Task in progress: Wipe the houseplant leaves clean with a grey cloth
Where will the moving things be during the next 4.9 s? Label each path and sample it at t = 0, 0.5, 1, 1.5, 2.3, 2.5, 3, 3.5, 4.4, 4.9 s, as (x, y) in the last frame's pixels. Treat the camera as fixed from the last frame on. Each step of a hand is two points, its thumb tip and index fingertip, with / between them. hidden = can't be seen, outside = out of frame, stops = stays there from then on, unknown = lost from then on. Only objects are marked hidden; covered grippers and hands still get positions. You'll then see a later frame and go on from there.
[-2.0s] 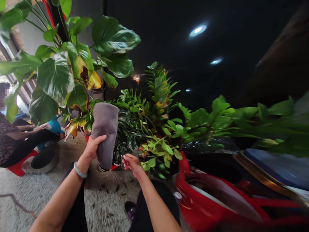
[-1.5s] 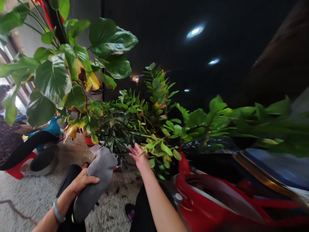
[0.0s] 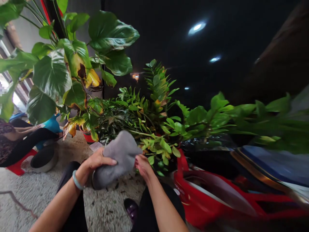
grey cloth: (117, 160) (105, 180) (99, 169) (86, 144) (93, 173) (88, 150) (98, 178) (97, 150) (101, 157) (95, 178)
left hand: (115, 163)/(117, 157) (107, 173)/(108, 170) (101, 157)/(101, 158) (89, 138)/(87, 139) (98, 159)/(96, 160) (90, 146)/(88, 145) (104, 168)/(103, 168) (100, 150)/(98, 150) (101, 151)/(100, 146) (97, 161)/(95, 162)
right hand: (130, 153)/(133, 156) (129, 153)/(132, 155) (127, 153)/(130, 155) (125, 152)/(128, 155) (125, 153)/(128, 156) (125, 152)/(128, 155) (123, 144)/(121, 145) (116, 152)/(119, 152) (121, 153)/(125, 156) (121, 153)/(126, 155)

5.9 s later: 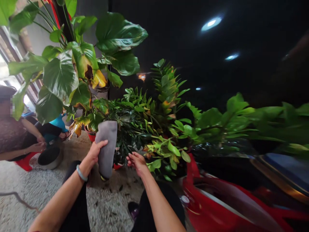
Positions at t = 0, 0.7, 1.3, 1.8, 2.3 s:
grey cloth: (107, 148) (121, 166) (117, 158) (116, 143) (110, 174)
left hand: (109, 142)/(107, 139) (129, 162)/(128, 158) (120, 158)/(120, 154) (117, 145)/(116, 140) (113, 168)/(113, 168)

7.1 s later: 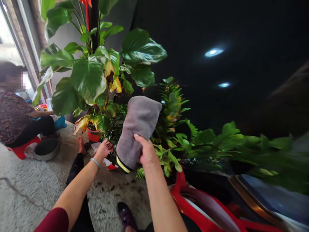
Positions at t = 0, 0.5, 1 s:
grey cloth: (137, 132) (131, 144) (129, 166)
right hand: (132, 137)/(133, 136) (129, 141)/(129, 140) (129, 155)/(130, 154)

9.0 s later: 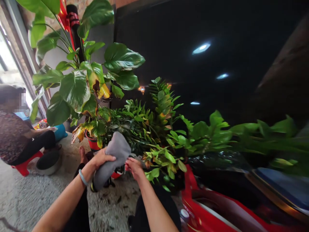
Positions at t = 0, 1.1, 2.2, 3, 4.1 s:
grey cloth: (112, 159) (112, 146) (109, 136) (94, 159) (87, 134)
left hand: (117, 160)/(117, 153) (114, 148)/(114, 144) (107, 139)/(108, 134) (99, 155)/(97, 154) (89, 136)/(87, 134)
right hand: (124, 159)/(126, 159) (127, 167)/(129, 169) stops

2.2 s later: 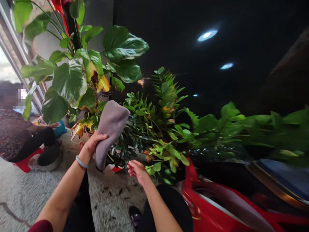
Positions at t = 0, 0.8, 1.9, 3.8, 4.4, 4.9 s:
grey cloth: (110, 132) (95, 155) (87, 130) hidden (127, 133) (116, 144)
left hand: (108, 136)/(109, 130) (100, 151)/(98, 150) (88, 132)/(86, 130) unknown

